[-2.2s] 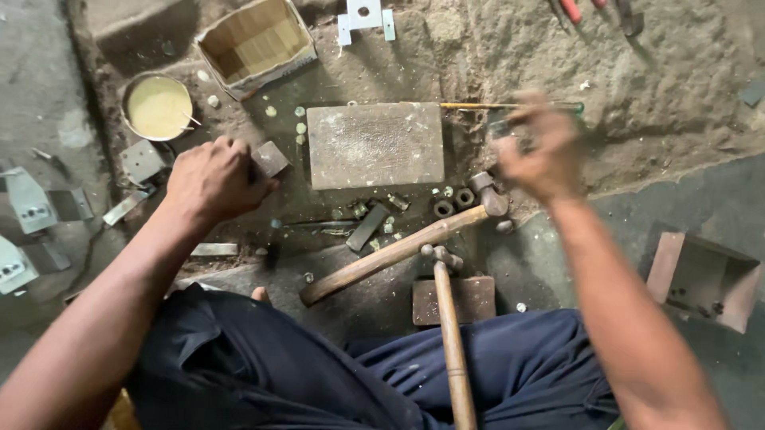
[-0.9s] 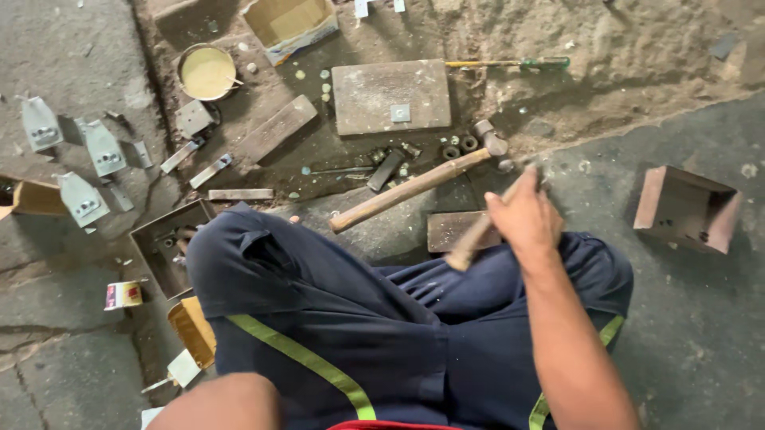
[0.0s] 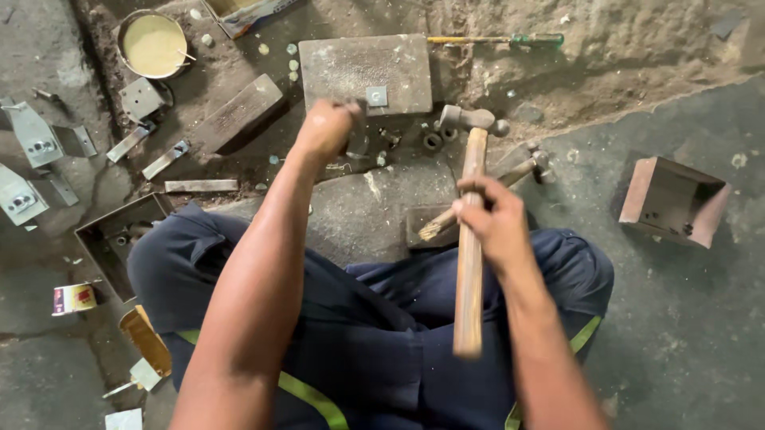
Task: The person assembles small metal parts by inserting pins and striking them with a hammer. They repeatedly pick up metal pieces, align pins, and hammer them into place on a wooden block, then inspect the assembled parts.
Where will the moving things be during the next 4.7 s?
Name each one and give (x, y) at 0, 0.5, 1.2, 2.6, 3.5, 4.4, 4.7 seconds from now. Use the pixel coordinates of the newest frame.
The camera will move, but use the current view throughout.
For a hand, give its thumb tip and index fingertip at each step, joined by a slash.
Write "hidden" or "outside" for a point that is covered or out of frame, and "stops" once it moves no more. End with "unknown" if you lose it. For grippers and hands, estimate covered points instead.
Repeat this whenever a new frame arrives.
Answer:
large ball-peen hammer with thick wooden handle: (471, 221) (470, 220) (469, 225) (475, 221) (618, 158) (501, 166) (519, 146)
dark steel bar punch: (357, 127) (369, 102) (349, 72) (373, 60) (394, 77) (362, 54) (365, 58)
left hand: (356, 110)/(357, 127) (359, 93)/(367, 98) (345, 71)/(351, 62) (374, 67)/(369, 60) (377, 95)/(378, 77) (365, 73)/(356, 60) (369, 75)/(358, 60)
right hand: (458, 209)/(461, 191) (457, 210)/(460, 191) (455, 210)/(456, 192) (464, 202)/(458, 194) (599, 127)/(585, 121) (486, 176)/(488, 154) (496, 171)/(502, 151)

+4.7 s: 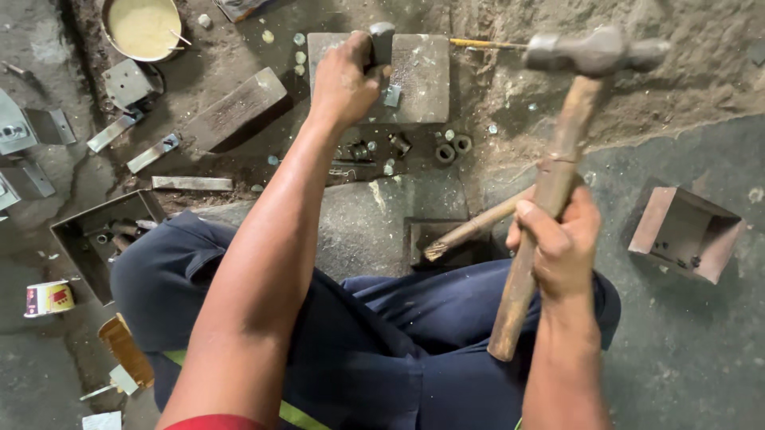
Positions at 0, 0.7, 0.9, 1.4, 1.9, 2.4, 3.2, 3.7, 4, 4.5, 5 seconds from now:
large ball-peen hammer with thick wooden handle: (557, 179) (478, 164) (511, 176) (542, 166) (679, 176) (477, 201) (502, 191) (465, 173) (471, 186) (463, 191) (462, 190)
dark steel bar punch: (381, 48) (376, 62) (357, 39) (363, 45) (387, 57) (357, 46) (370, 51) (384, 85) (348, 45) (351, 31) (361, 37)
left hand: (384, 68)/(373, 50) (374, 73)/(367, 59) (370, 53)/(357, 38) (374, 55)/(362, 46) (383, 82)/(373, 68) (366, 47)/(352, 31) (375, 67)/(363, 61) (377, 94)/(372, 79) (359, 54)/(338, 50) (366, 42)/(351, 38) (370, 54)/(360, 52)
right hand: (526, 203)/(534, 179) (459, 189)/(467, 166) (486, 190)/(496, 176) (518, 181)/(522, 158) (522, 153)/(538, 127) (460, 200)/(458, 187) (481, 200)/(483, 181) (451, 183)/(461, 172) (452, 195)/(456, 180) (447, 199)/(447, 187) (446, 199)/(446, 187)

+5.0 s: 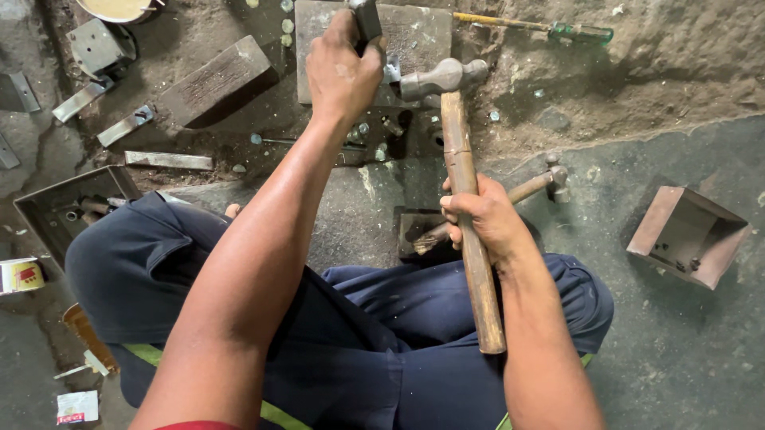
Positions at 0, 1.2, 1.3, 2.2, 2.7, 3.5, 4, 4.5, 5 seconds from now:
large ball-peen hammer with thick wooden handle: (464, 191) (460, 200) (464, 197) (670, 161) (489, 190) (467, 213) (711, 188) (487, 170) (470, 202)
dark steel bar punch: (366, 21) (369, 23) (369, 19) (394, 40) (393, 46) (382, 31) (391, 45) (382, 36) (358, 27)
left hand: (374, 40)/(364, 38) (380, 39)/(366, 26) (378, 42)/(365, 17) (385, 65)/(381, 51) (390, 55)/(378, 38) (391, 46)/(377, 43) (394, 65)/(379, 62) (386, 64)/(373, 53) (373, 31)/(356, 31)
right hand: (447, 200)/(447, 186) (440, 212)/(446, 198) (443, 210)/(448, 197) (534, 194)/(552, 180) (461, 205)/(469, 190) (448, 214)/(448, 203) (625, 171)/(617, 180) (458, 192)/(465, 175) (454, 200)/(449, 190)

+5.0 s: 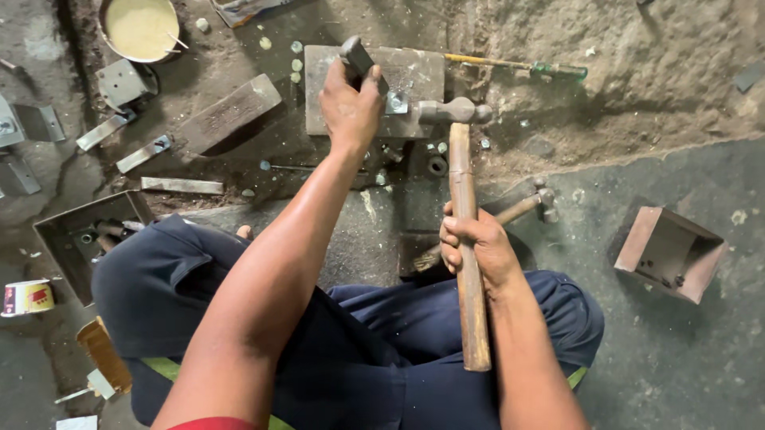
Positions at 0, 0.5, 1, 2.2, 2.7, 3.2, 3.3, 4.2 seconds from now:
large ball-peen hammer with thick wooden handle: (466, 221) (465, 219) (467, 221) (477, 205) (477, 204) (724, 221) (531, 192) (474, 211)
dark steel bar punch: (361, 63) (381, 58) (402, 57) (386, 50) (387, 57) (408, 78) (408, 81) (352, 58)
left hand: (375, 67)/(359, 67) (388, 73)/(377, 73) (402, 79)/(386, 71) (391, 69)/(373, 55) (390, 74)/(376, 62) (399, 102)/(391, 86) (398, 103)/(388, 87) (362, 61)/(349, 62)
right hand: (451, 219)/(447, 209) (451, 219)/(447, 209) (451, 221)/(448, 212) (456, 221)/(461, 208) (455, 221)/(462, 207) (569, 184)/(590, 169) (468, 190)/(488, 175) (457, 216)/(457, 207)

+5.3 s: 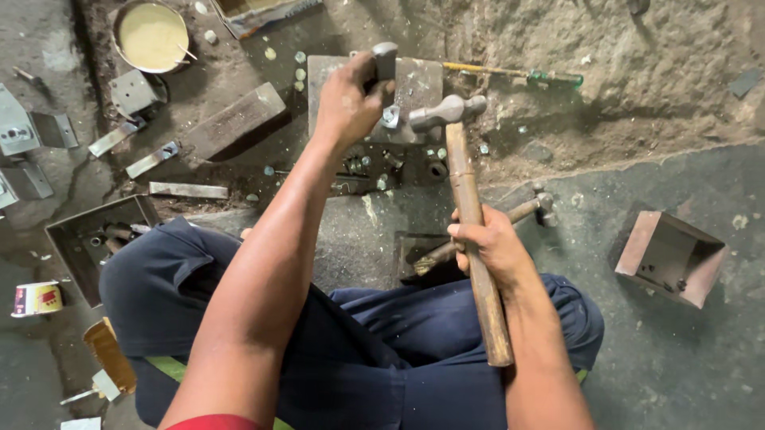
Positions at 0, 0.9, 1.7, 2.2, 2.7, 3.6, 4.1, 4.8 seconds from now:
large ball-peen hammer with thick wooden handle: (471, 217) (636, 221) (490, 203) (500, 186) (687, 259) (505, 215) (490, 228) (484, 252)
dark steel bar punch: (384, 67) (411, 92) (378, 69) (382, 69) (387, 73) (362, 75) (368, 120) (372, 149)
small square metal plate with pin: (390, 117) (390, 117) (390, 117) (390, 117) (390, 117) (390, 117) (390, 117) (491, 185)
left hand: (386, 83)/(380, 66) (399, 105)/(394, 92) (386, 84)/(372, 74) (386, 87)/(375, 78) (390, 88)/(376, 76) (370, 86)/(359, 81) (384, 130)/(371, 129) (471, 176)/(464, 175)
right hand: (454, 228)/(455, 218) (570, 217)/(574, 208) (467, 216)/(474, 206) (474, 209)/(482, 198) (616, 168)/(652, 132) (488, 210)/(488, 203) (475, 214)/(472, 209) (488, 188)/(494, 170)

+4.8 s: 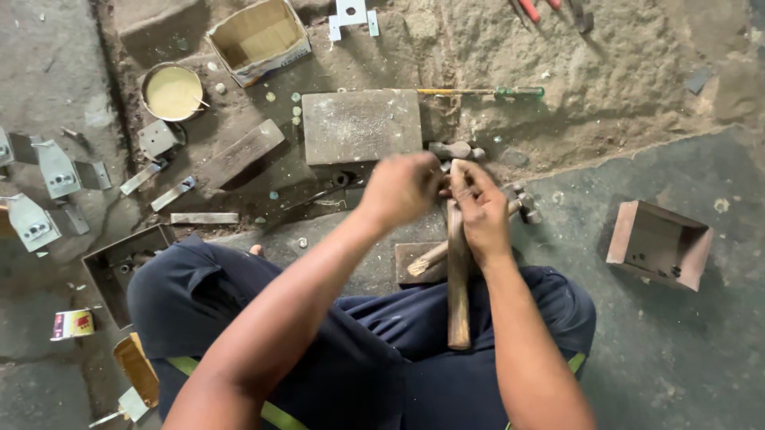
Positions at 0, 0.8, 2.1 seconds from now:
large ball-peen hammer with thick wooden handle: (457, 239) (447, 229) (444, 161)
dark steel bar punch: (352, 160) (360, 185) (360, 185)
small square metal plate with pin: (446, 173) (452, 166) (314, 111)
left hand: (434, 172)/(429, 172) (449, 179)/(443, 171) (284, 49)/(286, 57)
right hand: (452, 182)/(456, 166) (468, 171)/(474, 154) (426, 185)/(448, 130)

